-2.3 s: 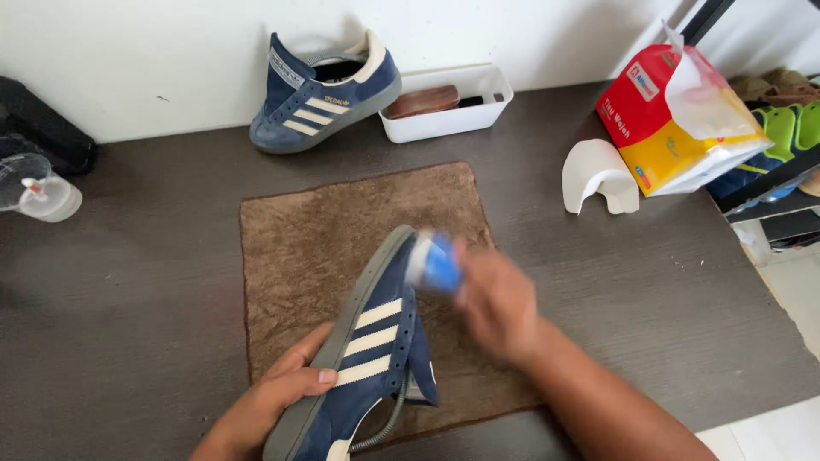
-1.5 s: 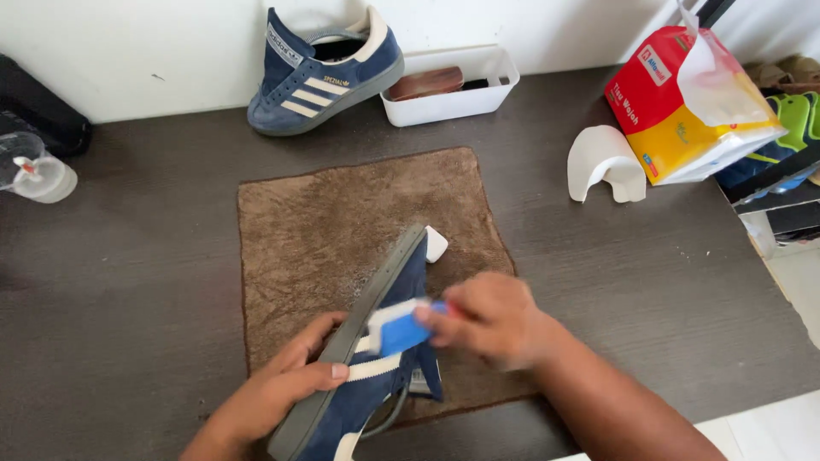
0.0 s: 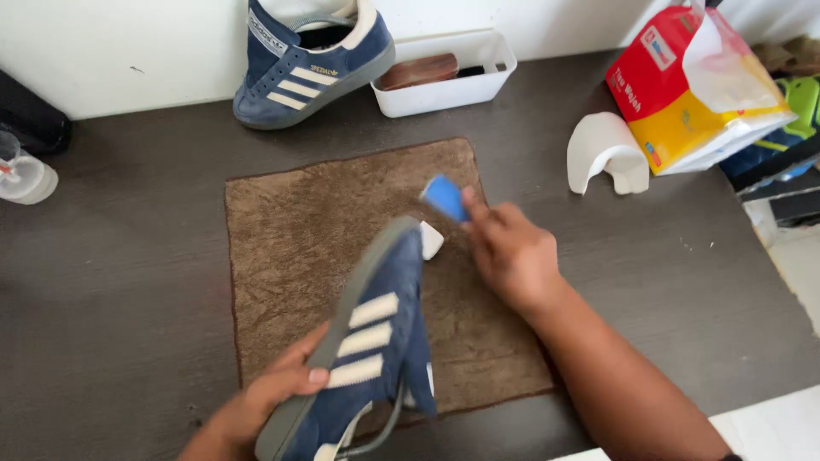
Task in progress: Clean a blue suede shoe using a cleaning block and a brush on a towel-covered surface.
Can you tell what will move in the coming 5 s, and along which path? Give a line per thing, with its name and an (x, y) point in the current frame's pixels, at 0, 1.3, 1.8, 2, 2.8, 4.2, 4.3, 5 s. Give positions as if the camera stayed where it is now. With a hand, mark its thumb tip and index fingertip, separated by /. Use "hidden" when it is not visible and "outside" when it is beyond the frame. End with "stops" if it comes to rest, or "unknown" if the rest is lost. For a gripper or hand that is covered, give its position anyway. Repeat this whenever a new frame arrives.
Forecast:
blue suede sneaker: (359, 350) (374, 358) (365, 352) (374, 356) (366, 354) (363, 349) (362, 343) (353, 329)
blue and red brush: (456, 207) (410, 313) (401, 343) (441, 241) (411, 339) (395, 305) (386, 367) (488, 210)
left hand: (320, 379)/(359, 319) (352, 385)/(369, 327) (348, 373)/(364, 329) (347, 379)/(361, 325) (351, 378)/(364, 323) (338, 373)/(342, 319) (340, 370)/(351, 319) (316, 358)/(353, 308)
right hand: (470, 228)/(472, 192) (436, 322)/(424, 309) (426, 354)/(405, 326) (456, 266)/(457, 227) (437, 358)/(424, 319) (421, 330)/(412, 323) (416, 381)/(394, 349) (491, 229)/(501, 195)

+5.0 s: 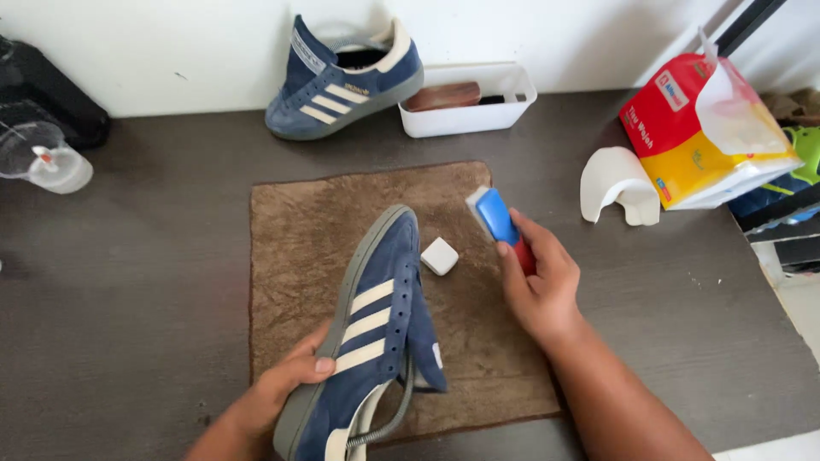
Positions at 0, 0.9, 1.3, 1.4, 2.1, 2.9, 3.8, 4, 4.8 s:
blue suede sneaker: (365, 336) (381, 352) (384, 354) (385, 352) (388, 354) (388, 352) (393, 357) stops
blue and red brush: (505, 229) (474, 241) stops
left hand: (330, 361)/(366, 316) (353, 373)/(378, 335) (358, 371)/(385, 335) (361, 368)/(388, 330) (359, 373)/(376, 336) (361, 372)/(390, 335) (368, 376)/(390, 341) stops
right hand: (506, 248)/(517, 216) (458, 348)/(444, 272) (463, 355)/(437, 276) (458, 364)/(431, 285) (464, 363)/(432, 294) (471, 329)/(447, 268) (462, 386)/(427, 320) (462, 389)/(431, 319) (463, 376)/(432, 306)

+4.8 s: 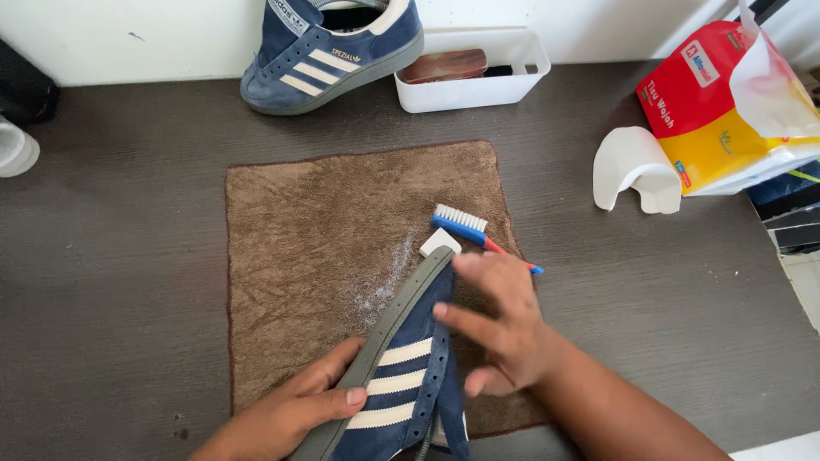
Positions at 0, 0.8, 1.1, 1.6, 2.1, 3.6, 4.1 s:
blue suede sneaker: (391, 365) (373, 356) (341, 339) (335, 394) (313, 369) (286, 241) (285, 243)
left hand: (362, 392)/(390, 344) (344, 383)/(377, 336) (299, 351)/(343, 356) (305, 372)/(346, 377) (201, 303)/(337, 367) (213, 229)/(280, 186) (215, 234)/(274, 192)
right hand: (472, 394)/(436, 312) (479, 293)/(475, 238) (453, 280)/(461, 247) (431, 397)/(429, 296) (432, 378)/(460, 264) (405, 376)/(397, 306) (440, 315)/(443, 263)

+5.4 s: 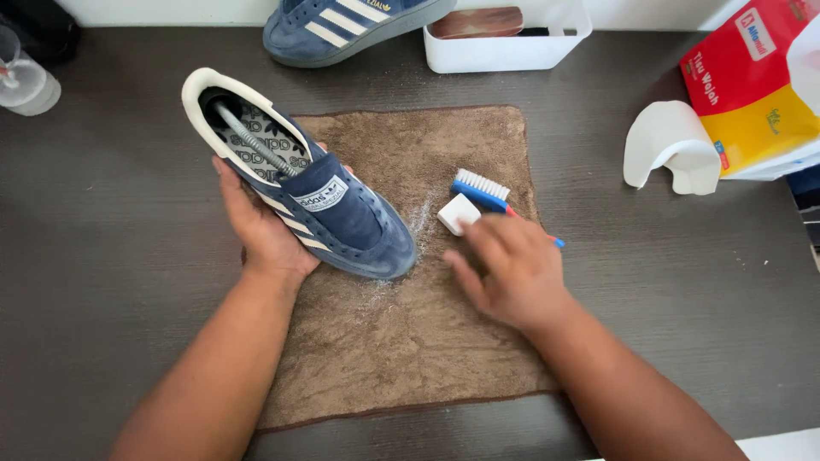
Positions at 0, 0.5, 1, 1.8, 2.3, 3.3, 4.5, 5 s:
blue suede sneaker: (301, 186) (303, 183) (305, 183) (304, 173) (306, 171) (326, 178) (322, 171) (322, 173)
white cleaning block: (459, 214) (460, 210) (483, 215) (425, 255) (422, 254) (428, 249) (414, 260) (408, 272)
left hand: (231, 168)/(291, 132) (235, 161)/(279, 122) (232, 161)/(287, 122) (233, 135)/(280, 101) (230, 121)/(266, 135) (290, 130)/(274, 141) (388, 286)/(374, 187) (388, 281)/(374, 185)
right hand: (453, 259)/(462, 226) (459, 226)/(471, 193) (498, 222)/(482, 197) (422, 271)/(433, 232) (419, 271)/(426, 232) (424, 266)/(433, 225) (411, 286)/(422, 243) (406, 299)/(417, 253)

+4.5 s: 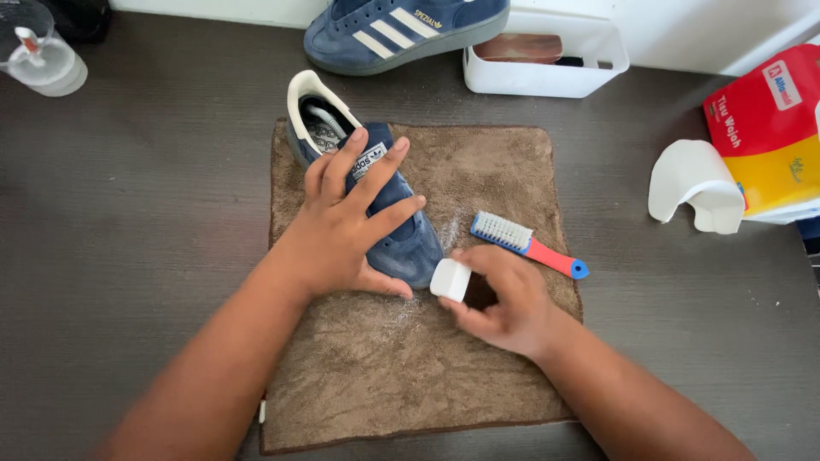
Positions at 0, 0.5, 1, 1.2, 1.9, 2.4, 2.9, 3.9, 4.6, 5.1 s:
white cleaning block: (450, 279) (443, 291) (441, 289) (446, 276) (452, 258) (455, 251) (455, 259) (457, 255) (447, 269) (440, 278)
right hand: (443, 304)/(459, 262) (437, 317)/(453, 272) (437, 316)/(447, 271) (441, 302)/(453, 257) (446, 278)/(460, 234) (450, 269)/(465, 228) (446, 277)/(468, 238) (448, 271)/(471, 238) (441, 291)/(456, 251) (437, 301)/(450, 256)

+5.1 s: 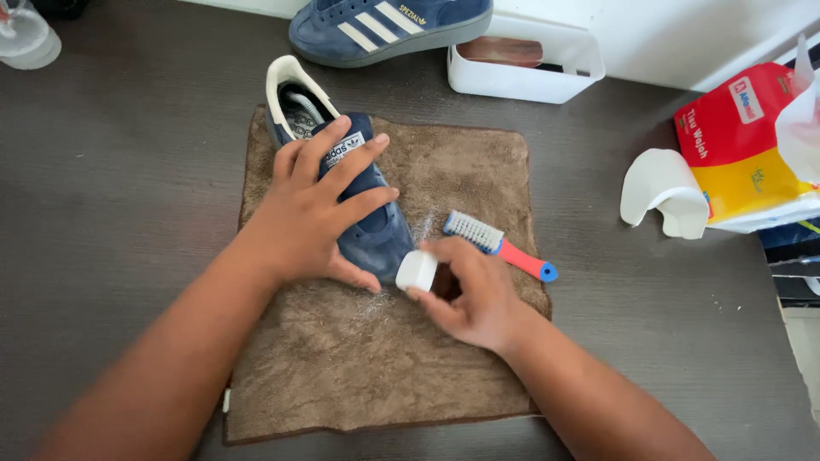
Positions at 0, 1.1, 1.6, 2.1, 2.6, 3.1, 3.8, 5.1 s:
white cleaning block: (416, 270) (453, 247) (426, 250) (407, 277) (418, 262) stops
right hand: (413, 294)/(427, 249) (453, 261)/(458, 222) (436, 261)/(429, 222) (422, 290)/(407, 257) (428, 275)/(416, 241) (433, 268)/(419, 235) (425, 278)/(414, 239) (426, 271)/(416, 236)

